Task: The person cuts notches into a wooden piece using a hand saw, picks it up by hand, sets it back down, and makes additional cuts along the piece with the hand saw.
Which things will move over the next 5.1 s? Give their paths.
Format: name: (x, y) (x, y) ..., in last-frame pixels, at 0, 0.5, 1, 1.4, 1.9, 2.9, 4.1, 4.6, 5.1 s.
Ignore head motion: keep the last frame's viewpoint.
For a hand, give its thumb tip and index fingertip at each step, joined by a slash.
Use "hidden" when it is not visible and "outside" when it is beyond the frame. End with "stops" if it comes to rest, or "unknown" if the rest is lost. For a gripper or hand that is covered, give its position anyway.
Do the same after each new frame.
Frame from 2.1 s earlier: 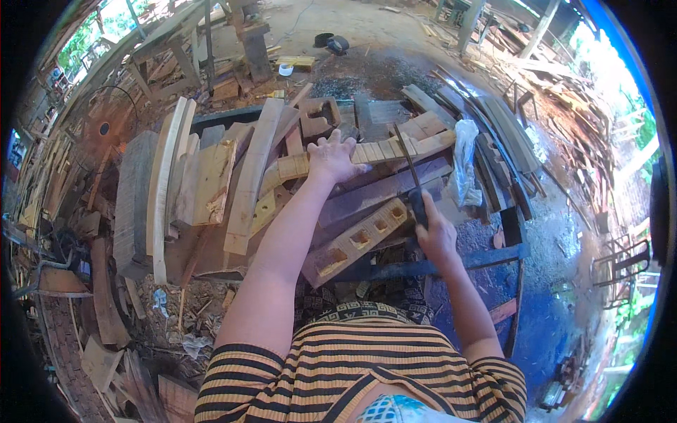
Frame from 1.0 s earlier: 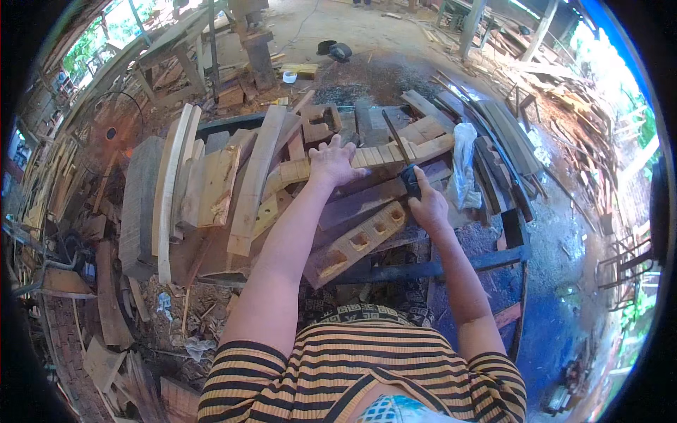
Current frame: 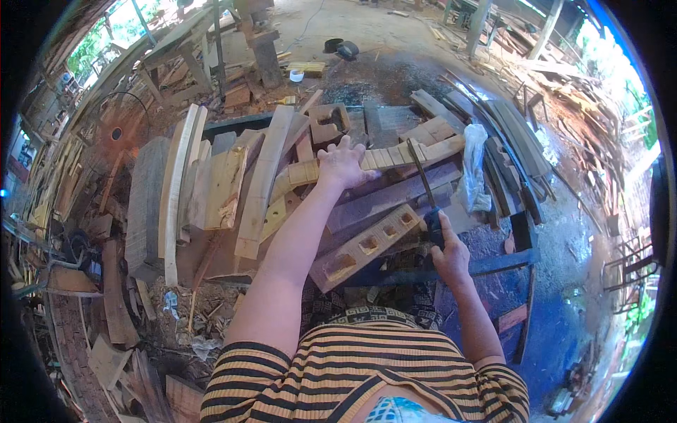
hand saw with dark handle: (426, 190) (418, 171) (428, 168) (413, 175) (403, 155) (414, 188) (401, 150) (409, 163) (425, 205)
right hand: (436, 243)/(444, 207) (430, 223)/(435, 188) (436, 224)/(446, 185) (422, 228)/(429, 192) (415, 203)/(419, 169) (424, 242)/(429, 205) (411, 199)/(416, 166) (418, 214)/(422, 179) (439, 259)/(445, 220)

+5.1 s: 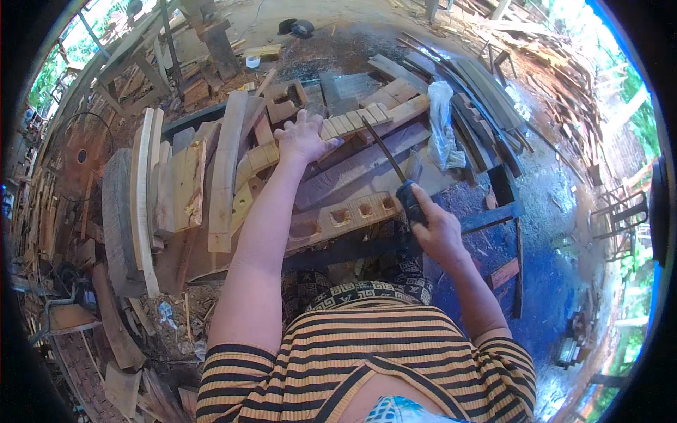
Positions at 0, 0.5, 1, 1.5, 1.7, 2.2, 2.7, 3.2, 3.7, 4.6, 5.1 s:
hand saw with dark handle: (395, 168) (396, 162) (373, 142) (364, 141) (354, 121) (365, 138) (375, 159) (361, 136) (351, 118) (356, 129) (355, 127)
right hand: (418, 222)/(418, 181) (416, 215)/(416, 176) (394, 196)/(394, 155) (384, 193)/(383, 153) (374, 171)/(373, 133) (387, 190)/(384, 152) (397, 214)/(397, 174) (384, 190)/(381, 153) (373, 173)/(372, 137) (375, 186)/(376, 150) (379, 185)/(378, 148)

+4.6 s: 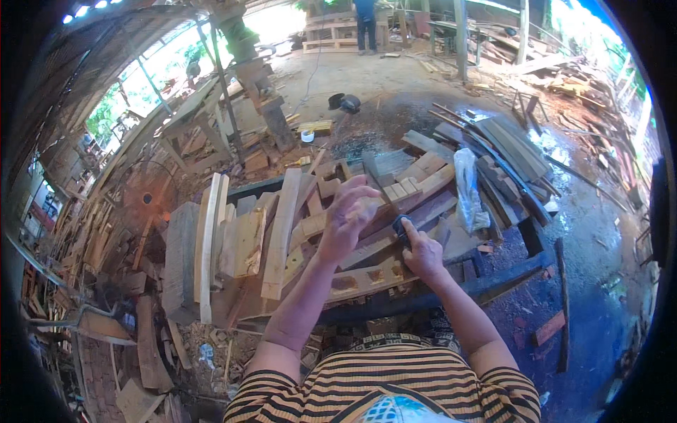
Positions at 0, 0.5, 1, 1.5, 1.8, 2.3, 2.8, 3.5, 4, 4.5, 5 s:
left hand: (373, 211)/(373, 197) (294, 415)/(337, 405) outside outside outside outside outside outside outside outside outside/(260, 385)
right hand: (407, 250)/(406, 218) (410, 249)/(407, 216) (421, 240)/(414, 209) stops

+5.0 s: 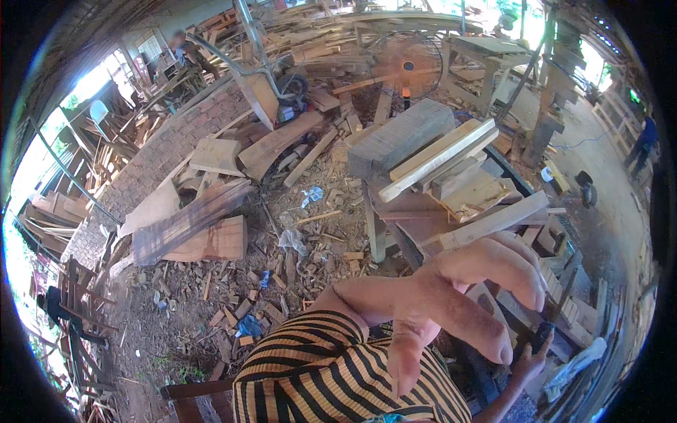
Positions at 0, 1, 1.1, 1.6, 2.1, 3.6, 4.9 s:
left hand: (369, 385)/(493, 358) (532, 350)/(543, 319) (542, 323)/(549, 290) (531, 291)/(541, 256) (539, 289)/(545, 260) stops
right hand: (529, 350)/(554, 330) (525, 336)/(536, 325) (526, 343)/(551, 325) (522, 348)/(551, 330) stops

